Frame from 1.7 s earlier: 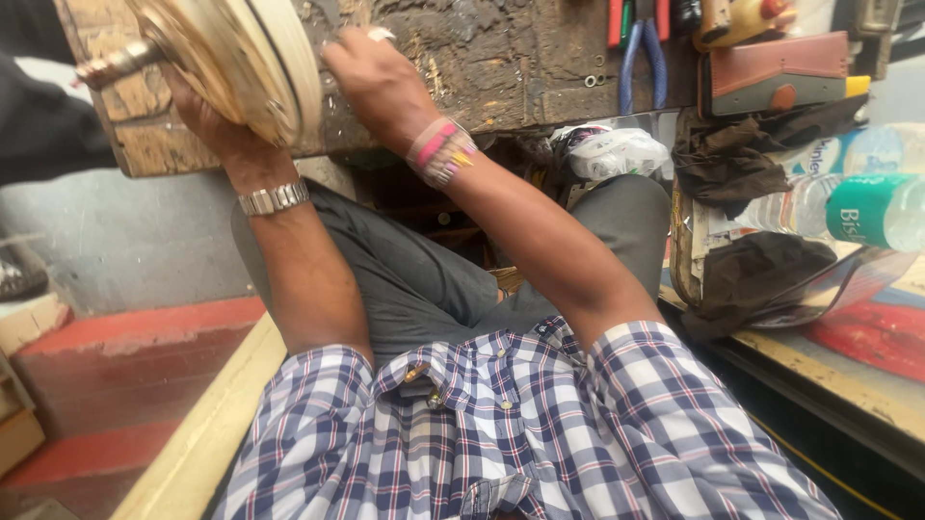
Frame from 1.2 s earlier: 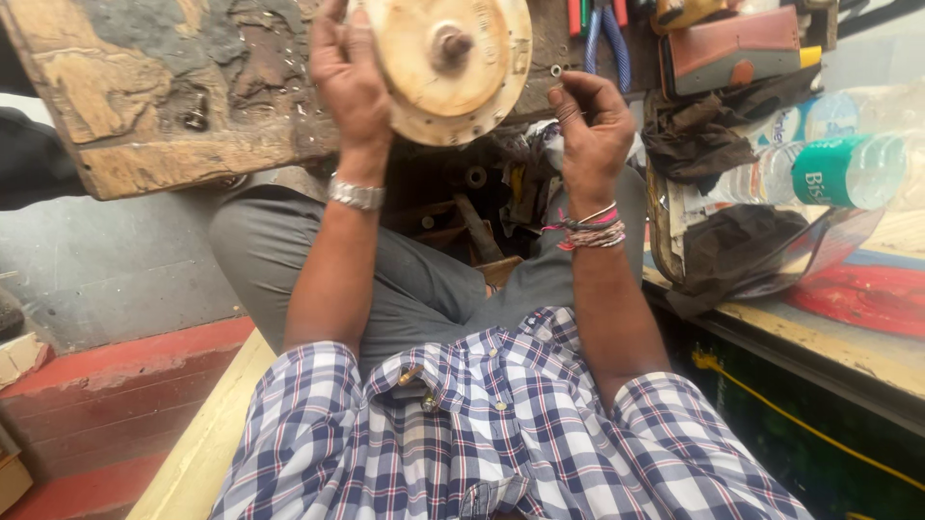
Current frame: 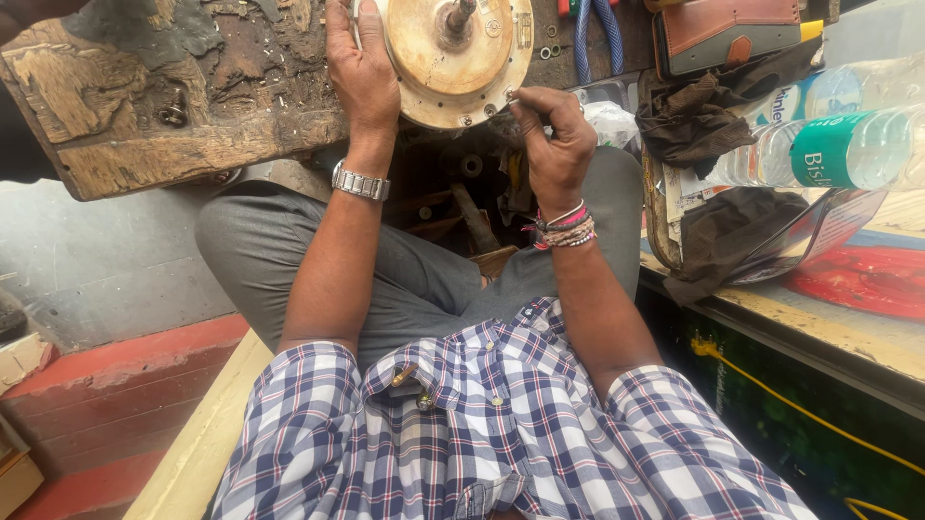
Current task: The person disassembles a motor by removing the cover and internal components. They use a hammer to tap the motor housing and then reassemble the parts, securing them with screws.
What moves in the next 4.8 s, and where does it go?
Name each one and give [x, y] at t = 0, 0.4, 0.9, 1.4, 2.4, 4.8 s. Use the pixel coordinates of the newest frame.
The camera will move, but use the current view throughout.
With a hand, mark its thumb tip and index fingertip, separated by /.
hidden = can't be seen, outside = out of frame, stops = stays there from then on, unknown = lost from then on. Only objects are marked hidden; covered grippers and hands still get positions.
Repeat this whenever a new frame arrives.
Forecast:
left hand: [367, 13]/outside [368, 15]/outside [370, 15]/outside [370, 15]/outside [369, 16]/outside [391, 12]/outside
right hand: [511, 109]/[522, 95] [492, 116]/[499, 108] [493, 116]/[499, 109] [498, 113]/[503, 107] [486, 117]/[490, 108] unknown

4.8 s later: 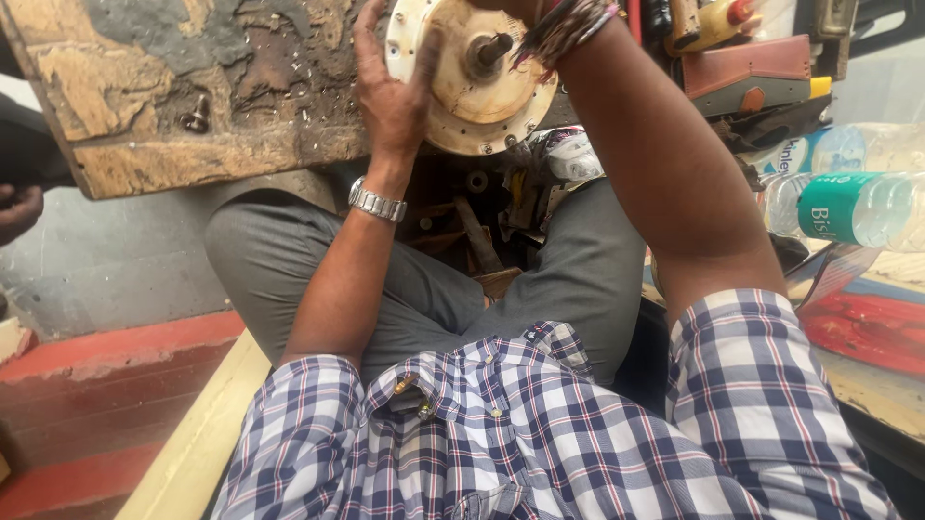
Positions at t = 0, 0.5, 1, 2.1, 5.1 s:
left hand: [428, 44]/[381, 2] [447, 56]/[343, 4] [437, 53]/[337, 6] [430, 48]/outside [446, 58]/outside

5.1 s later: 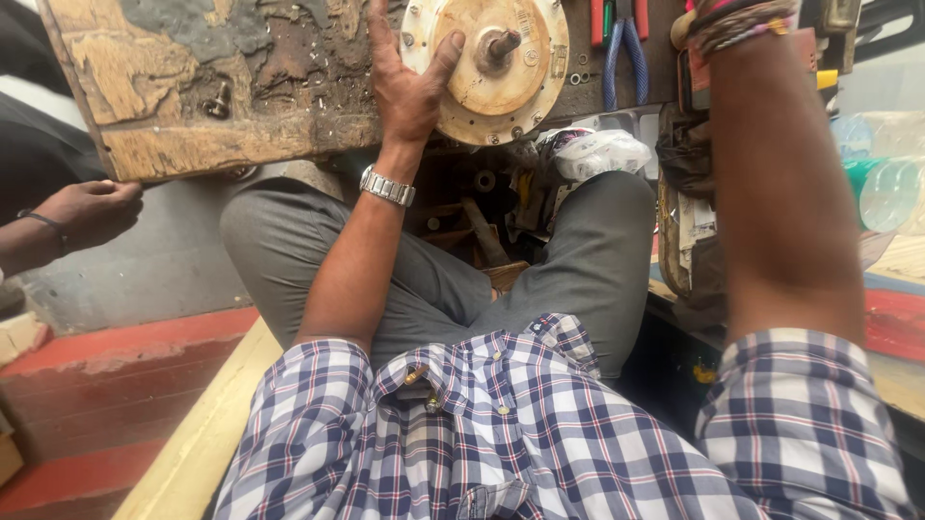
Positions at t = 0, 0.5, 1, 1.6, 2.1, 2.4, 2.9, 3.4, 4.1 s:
black-handled screwdriver: hidden hidden [455, 9] [441, 4] outside outside outside outside outside

